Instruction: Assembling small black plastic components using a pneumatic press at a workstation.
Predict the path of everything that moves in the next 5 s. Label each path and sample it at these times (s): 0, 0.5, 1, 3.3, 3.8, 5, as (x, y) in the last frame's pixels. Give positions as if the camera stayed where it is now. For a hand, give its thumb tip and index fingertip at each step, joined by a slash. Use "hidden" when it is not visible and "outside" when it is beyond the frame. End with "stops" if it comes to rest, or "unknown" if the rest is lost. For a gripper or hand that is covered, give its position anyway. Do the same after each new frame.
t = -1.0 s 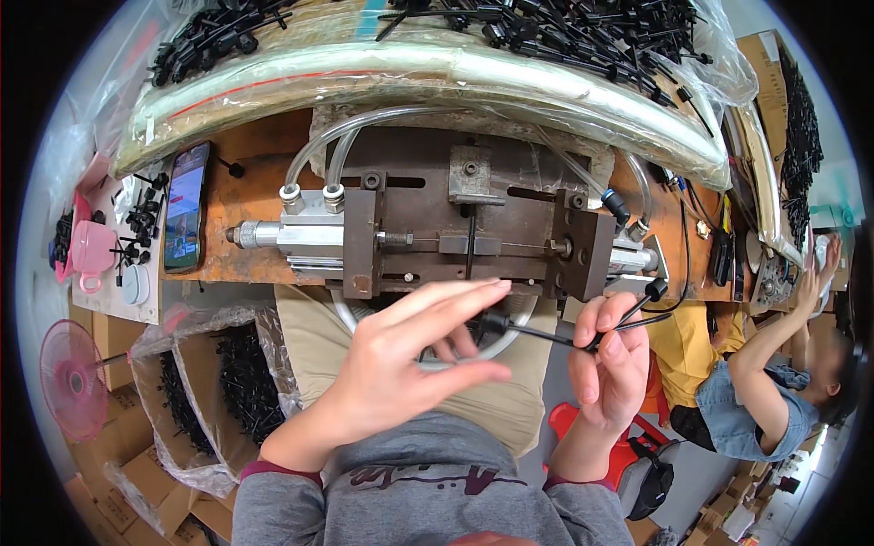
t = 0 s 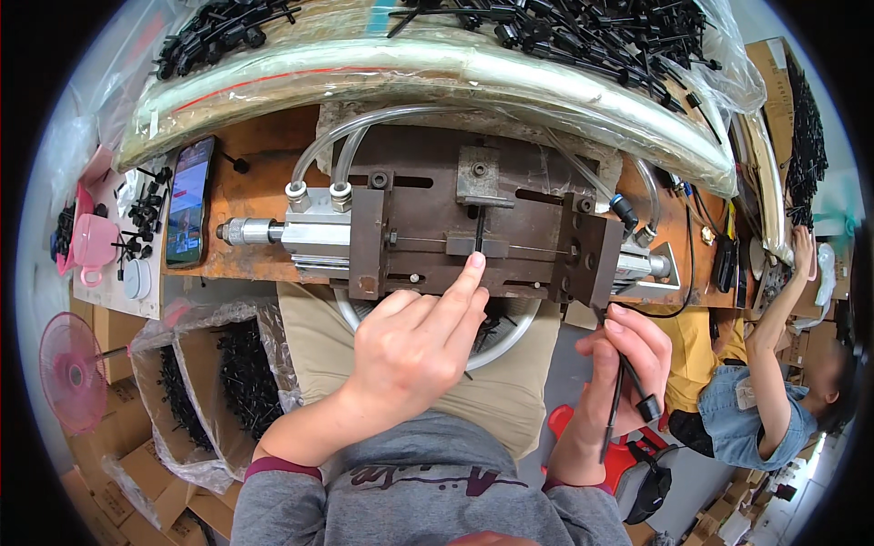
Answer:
black plastic stem with knob: (634, 379) (554, 387) (479, 251) hidden hidden hidden
black plastic stem with knob: (613, 409) (598, 382) (582, 355) (504, 374) (500, 375) (468, 270)
left hand: (469, 318)/(473, 295) (518, 405)/(521, 353) (470, 330)/(473, 303) (468, 436)/(471, 411) (463, 436)/(468, 410) (459, 352)/(460, 328)
right hand: (586, 341)/(606, 329) (549, 352)/(561, 311) (538, 358)/(583, 312) (549, 327)/(519, 325) (539, 335)/(513, 333) (495, 346)/(497, 316)

